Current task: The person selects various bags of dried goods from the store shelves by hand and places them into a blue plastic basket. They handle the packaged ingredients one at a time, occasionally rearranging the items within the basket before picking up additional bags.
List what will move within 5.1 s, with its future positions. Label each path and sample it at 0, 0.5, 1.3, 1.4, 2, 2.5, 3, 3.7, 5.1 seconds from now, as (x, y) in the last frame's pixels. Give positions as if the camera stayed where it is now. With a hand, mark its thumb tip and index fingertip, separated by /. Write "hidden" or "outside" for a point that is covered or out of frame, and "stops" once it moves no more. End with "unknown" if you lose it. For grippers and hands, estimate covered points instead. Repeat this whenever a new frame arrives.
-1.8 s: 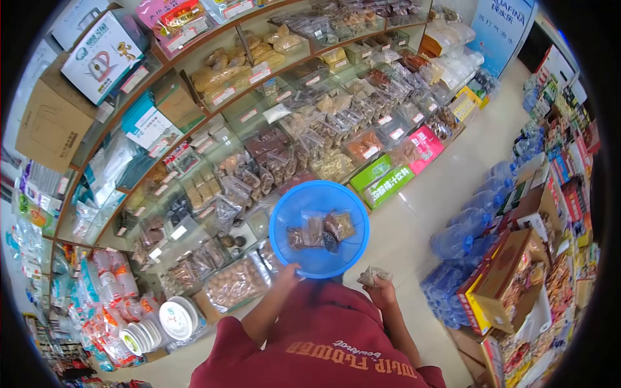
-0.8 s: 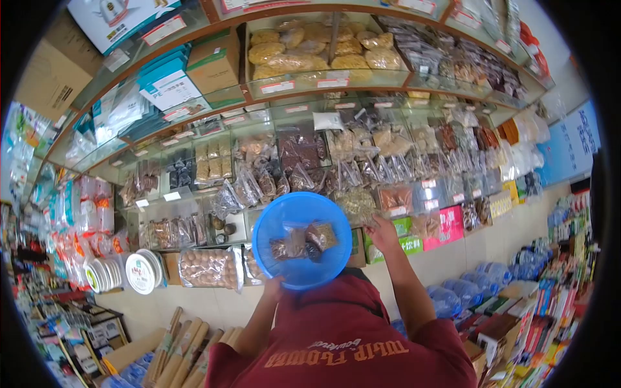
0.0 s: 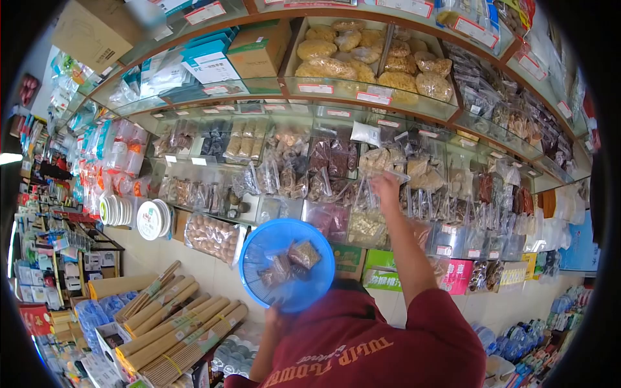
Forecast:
blue plastic basket: (286, 265) (288, 262) (279, 286) (276, 288) (236, 296) (212, 296) (189, 262) (199, 230) (210, 236)
clear bag of brown dried strips: (269, 276) (274, 273) (263, 297) (263, 299) (231, 305) (208, 303) (185, 265) (192, 232) (153, 193)
clear bag of grey-brown spice: (281, 268) (284, 266) (272, 291) (270, 293) (230, 300) (207, 299) (185, 263) (194, 230) (204, 227)
small bag of black seeds: (300, 272) (301, 265) (292, 291) (289, 292) (248, 299) (221, 301) (197, 272) (203, 243) (207, 247)
clear bag of reddish-brown seeds: (296, 254) (297, 249) (285, 276) (282, 279) (237, 286) (213, 288) (195, 257) (207, 231) (214, 241)
small bag of tan seeds: (308, 255) (309, 250) (297, 274) (294, 276) (246, 283) (220, 287) (202, 258) (213, 233) (218, 248)
left hand: (282, 302)/(279, 293) (285, 300)/(284, 292) (282, 325)/(274, 313) (280, 326)/(273, 315) (244, 329)/(240, 322) (218, 328)/(213, 320) (184, 295)/(179, 286) (180, 254)/(181, 246) (141, 203)/(138, 193)
right hand: (379, 177)/(380, 173) (347, 278)/(346, 277) (331, 292)/(331, 285) (334, 288)/(334, 286) (325, 291)/(326, 289) (256, 281)/(259, 277) (215, 249)/(218, 244) (228, 228)/(232, 224) (224, 251)/(229, 249)

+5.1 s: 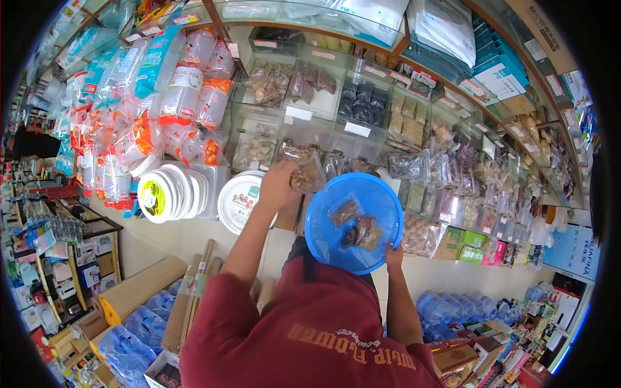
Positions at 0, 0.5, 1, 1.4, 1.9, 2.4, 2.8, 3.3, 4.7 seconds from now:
blue plastic basket: (354, 223) (353, 226) (352, 226) (352, 224) (352, 228) (380, 245) (379, 250) (363, 239) (383, 244)
clear bag of brown dried strips: (304, 168) (293, 161) stops
clear bag of grey-brown spice: (344, 212) (345, 214) (344, 214) (349, 212) (350, 221) (335, 181) (337, 172) stops
small bag of black seeds: (349, 237) (348, 239) (345, 239) (345, 237) (344, 240) (362, 247) (362, 252) (344, 244) (372, 249)
clear bag of reddish-brown seeds: (363, 230) (362, 232) (361, 233) (361, 232) (359, 236) (379, 255) (378, 260) (364, 249) (386, 254)
small bag of tan seeds: (372, 238) (370, 240) (368, 241) (369, 240) (366, 245) (382, 265) (381, 271) (368, 261) (387, 264)
left hand: (300, 187)/(295, 170) (293, 178)/(292, 168) (302, 177)/(297, 167) (347, 220)/(346, 202) (346, 227)/(340, 221) (328, 191)/(332, 190) (345, 200)/(334, 188) (327, 230)/(321, 211) (352, 238)/(358, 222)
right hand: (388, 242)/(390, 239) (386, 247)/(387, 244) (385, 248)/(387, 245) (385, 248)/(385, 245) (379, 255)/(380, 251) (389, 279)/(389, 274) (387, 286)/(388, 282) (378, 272)/(377, 269) (389, 271)/(387, 270)

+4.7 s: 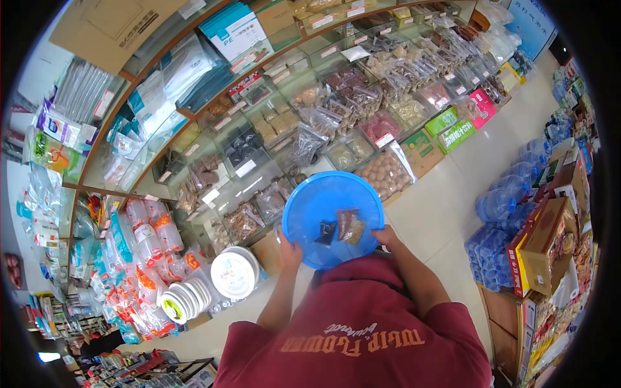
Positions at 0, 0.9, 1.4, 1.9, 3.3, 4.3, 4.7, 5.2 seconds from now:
blue plastic basket: (333, 220) (365, 202) (365, 193) (368, 190) (368, 183) stops
small bag of black seeds: (327, 232) (358, 217) (359, 207) (360, 202) (251, 146) stops
clear bag of reddish-brown seeds: (344, 224) (377, 206) (378, 201) (377, 196) (375, 192) (378, 192) (378, 191) (365, 191)
small bag of tan seeds: (354, 231) (386, 210) (387, 205) (386, 203) (384, 198) (386, 202) (387, 201) (380, 199)
left hand: (294, 240)/(286, 227) (332, 230)/(317, 218) (353, 222)/(352, 209) (364, 222)/(365, 213) (260, 146)/(252, 143) (377, 201)/(369, 198) (379, 201)/(373, 198) (357, 207)/(358, 196)
right hand: (371, 233)/(371, 232) (401, 210)/(399, 210) (401, 204)/(402, 203) (402, 204)/(406, 206) (399, 202)/(400, 204) (401, 205)/(403, 208) (401, 202)/(403, 204) (398, 201)/(399, 202)

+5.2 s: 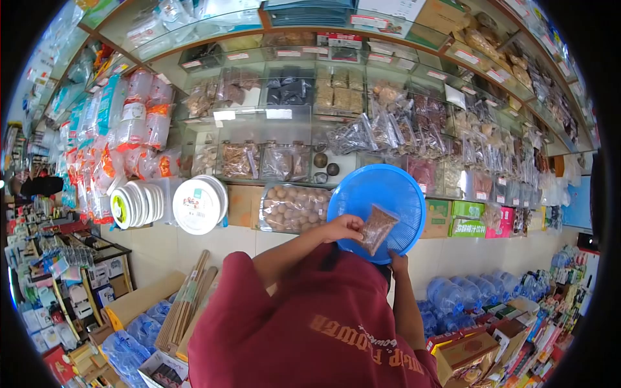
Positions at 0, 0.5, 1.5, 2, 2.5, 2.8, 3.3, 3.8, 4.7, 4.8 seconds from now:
blue plastic basket: (376, 213) (377, 213) (418, 248) (436, 281) (444, 304) (439, 312) (474, 297) (506, 265) (527, 236) (528, 233)
clear bag of reddish-brown seeds: (376, 230) (345, 230) (371, 228) (407, 248) (466, 283) (476, 284) (508, 259) (520, 233) (535, 223) (531, 227)
small bag of tan seeds: (377, 234) (373, 228) (402, 255) (420, 283) (430, 306) (425, 312) (462, 297) (496, 264) (519, 241) (520, 240)
left hand: (360, 238)/(367, 227) (346, 240)/(357, 225) (356, 214)/(369, 217) (395, 232)/(410, 241) (467, 263)/(471, 273) (478, 264)/(482, 277) (511, 236)/(514, 253) (521, 211)/(525, 230) (534, 211)/(537, 213) (529, 217)/(533, 216)
right hand: (390, 250)/(390, 251) (388, 251)/(389, 250) (403, 282)/(404, 277) (413, 305)/(411, 303) (424, 326)/(422, 326) (417, 330)/(415, 330) (457, 316)/(456, 316) (493, 284)/(490, 281) (520, 258)/(517, 255) (521, 255)/(518, 252)

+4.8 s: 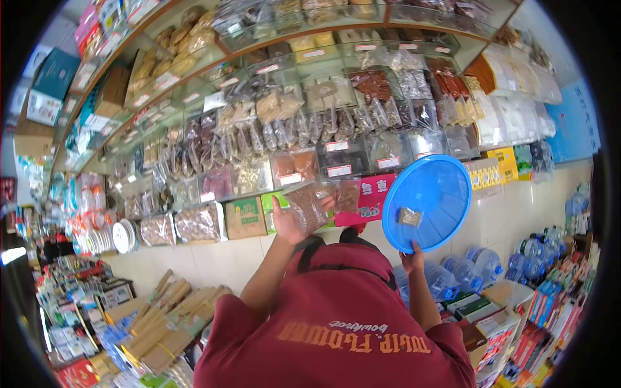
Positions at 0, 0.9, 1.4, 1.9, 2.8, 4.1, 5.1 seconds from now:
blue plastic basket: (427, 204) (310, 191) (201, 217) (166, 232) (157, 221) (149, 213) (140, 231)
clear bag of reddish-brown seeds: (308, 208) (225, 261) (209, 307) (178, 306) (161, 269) (115, 167) (119, 169)
small bag of tan seeds: (410, 217) (301, 216) (208, 231) (174, 236) (159, 224) (143, 224) (144, 235)
left hand: (271, 196)/(316, 187) (185, 268)/(202, 251) (180, 321)/(182, 299) (153, 313)/(154, 293) (139, 267)/(144, 261) (103, 174)/(104, 173) (140, 245)/(137, 235)
right hand: (414, 242)/(412, 237) (322, 234)/(323, 227) (225, 232)/(226, 225) (183, 232)/(185, 229) (167, 224)/(171, 220) (148, 235)/(152, 231) (152, 239)/(155, 236)

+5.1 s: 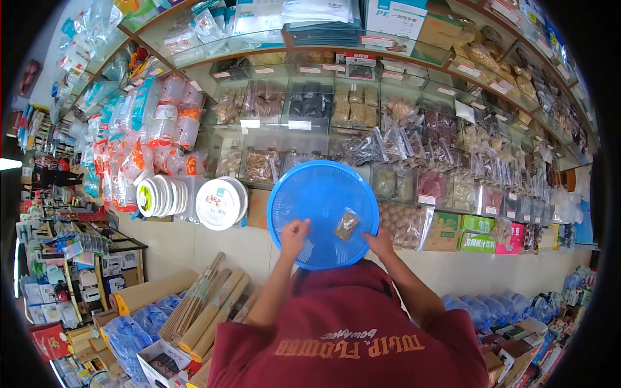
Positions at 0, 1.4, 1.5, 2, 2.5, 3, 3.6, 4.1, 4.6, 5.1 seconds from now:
blue plastic basket: (322, 214) (397, 241) (399, 247) (398, 269) (392, 234) (339, 238) (316, 230) (302, 217) stops
small bag of tan seeds: (346, 225) (341, 185) (345, 162) (360, 113) stops
left hand: (309, 235)/(303, 218) (339, 188)/(341, 184) (345, 165)/(345, 163) (364, 120)/(361, 118) (328, 224)/(331, 228) (295, 252)/(287, 246) (280, 255)/(273, 251) (259, 211)/(251, 207) (267, 202)/(263, 201) (270, 202)/(264, 200)
right hand: (365, 235)/(365, 230) (404, 280)/(403, 281) (403, 287)/(403, 288) (385, 309)/(387, 307) (393, 278)/(395, 274) (375, 261)/(373, 256) (358, 239)/(359, 236) (342, 223)/(351, 217) (347, 213)/(352, 213) (348, 211)/(354, 214)

